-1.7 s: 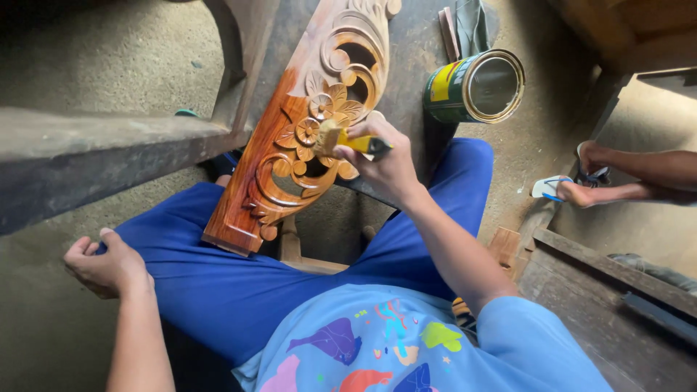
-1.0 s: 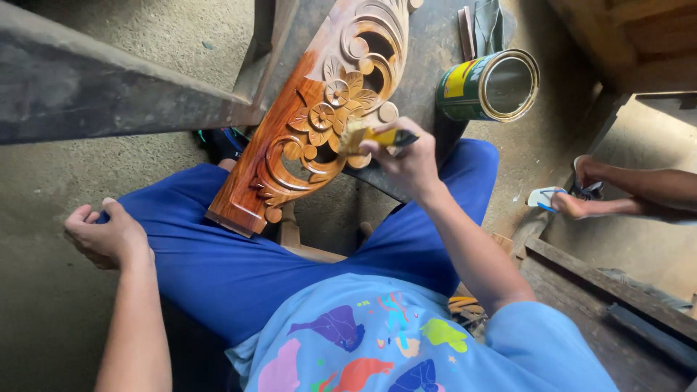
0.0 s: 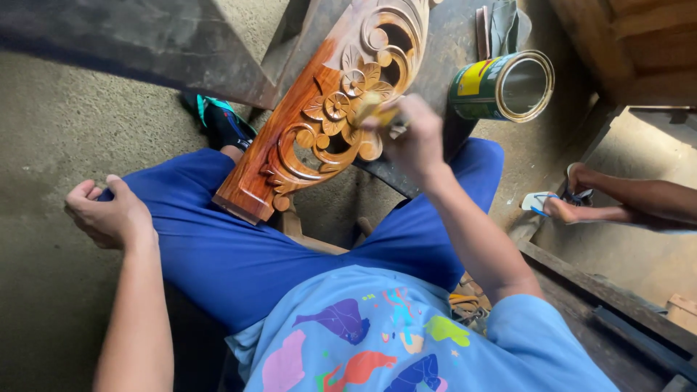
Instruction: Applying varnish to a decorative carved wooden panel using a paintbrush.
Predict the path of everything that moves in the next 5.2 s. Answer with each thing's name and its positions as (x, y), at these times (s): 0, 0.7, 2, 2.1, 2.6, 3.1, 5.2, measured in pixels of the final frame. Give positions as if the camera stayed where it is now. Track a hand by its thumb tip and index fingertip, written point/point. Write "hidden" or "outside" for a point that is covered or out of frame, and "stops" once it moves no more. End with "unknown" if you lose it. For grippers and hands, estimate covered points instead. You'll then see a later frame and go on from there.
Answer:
yellow-handled paintbrush: (380, 113) (441, 75) (403, 69) (404, 75) (438, 81) (419, 100) (404, 98)
left hand: (109, 185)/(91, 190) (109, 183)/(94, 189) (116, 179)/(104, 183) (115, 178)/(103, 183) (107, 185)/(93, 190) (105, 186)/(96, 195) unknown
right hand: (377, 110)/(394, 108) (438, 76)/(447, 71) (403, 78)/(404, 71) (406, 76)/(404, 70) (432, 73)/(445, 75) (422, 88)/(432, 88) (398, 101)/(405, 95)

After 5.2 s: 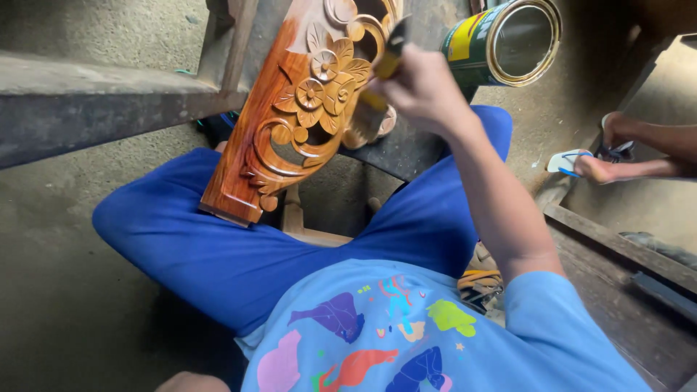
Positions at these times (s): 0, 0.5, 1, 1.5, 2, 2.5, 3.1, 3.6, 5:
yellow-handled paintbrush: (381, 78) (391, 69) (406, 72) (411, 80) (420, 156) (377, 197) (383, 188) (413, 149) (631, 13)
right hand: (376, 83)/(382, 75) (383, 79)/(389, 71) (390, 76)/(404, 68) (402, 84)/(407, 76) (412, 163)/(430, 159) (377, 202)/(393, 203) (378, 201)/(387, 198) (410, 159)/(422, 156) (634, 1)/(639, 1)

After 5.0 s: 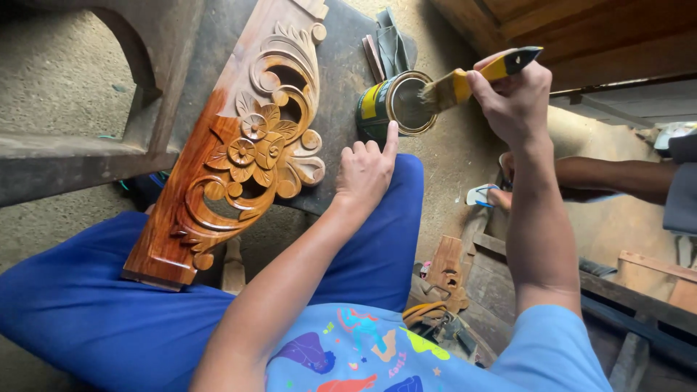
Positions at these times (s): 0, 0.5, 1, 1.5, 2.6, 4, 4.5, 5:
yellow-handled paintbrush: (473, 79) (492, 88) (437, 169) (369, 189) (368, 167) (305, 159) (306, 156) (302, 153)
left hand: (378, 153)/(394, 123) (381, 153)/(395, 123) (274, 241)/(276, 225) (44, 305)/(1, 307) (42, 304)/(2, 304) (35, 306)/outside stops
right hand: (472, 72)/(475, 72) (494, 84)/(503, 80) (445, 162)/(454, 159) (367, 191)/(372, 187) (367, 167)/(373, 159) (316, 164)/(317, 158) (310, 166)/(313, 160) (293, 164)/(314, 160)

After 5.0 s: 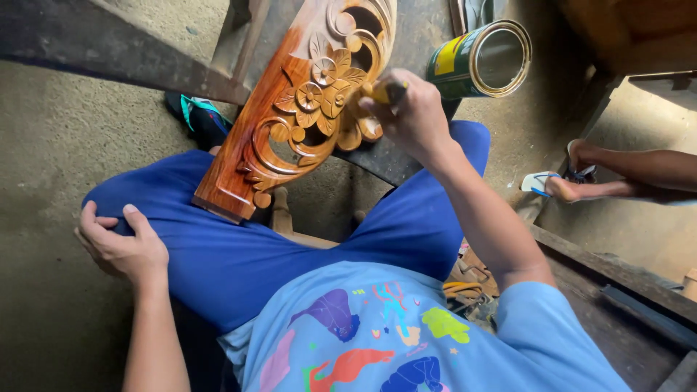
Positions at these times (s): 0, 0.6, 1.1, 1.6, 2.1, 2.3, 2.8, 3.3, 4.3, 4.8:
yellow-handled paintbrush: (374, 95) (380, 99) (376, 120) (375, 87) (387, 117) (388, 95) (391, 96) (405, 105) (395, 91) (388, 100)
left hand: (124, 211)/(91, 205) (127, 214)/(95, 207) (131, 211)/(100, 205) (125, 214)/(96, 207) (111, 197)/(87, 191) (107, 191)/(84, 184) (104, 186)/(95, 206) (101, 187)/(83, 193) (104, 194)/(70, 189) (107, 193)/(72, 189)
right hand: (362, 106)/(384, 102) (368, 112)/(384, 106) (370, 134)/(385, 126) (364, 97)/(384, 88) (380, 120)/(395, 118) (380, 105)/(392, 94) (381, 107)/(391, 93) (405, 111)/(411, 98) (382, 94)/(400, 89) (386, 107)/(394, 102)

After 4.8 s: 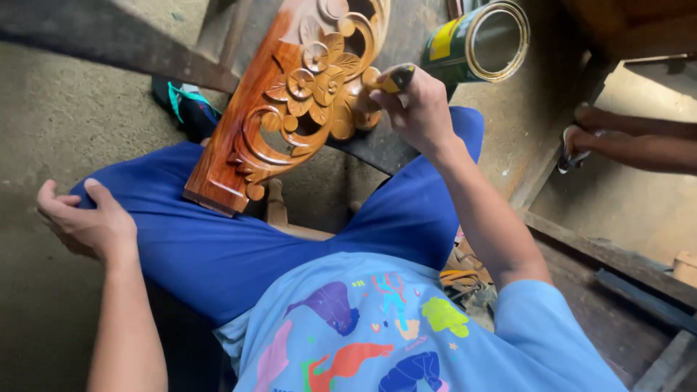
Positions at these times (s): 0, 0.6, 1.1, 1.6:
yellow-handled paintbrush: (381, 86) (416, 113) (381, 76) (447, 86)
right hand: (379, 94)/(388, 88) (406, 127)/(417, 118) (364, 83)/(392, 81) (442, 87)/(453, 80)

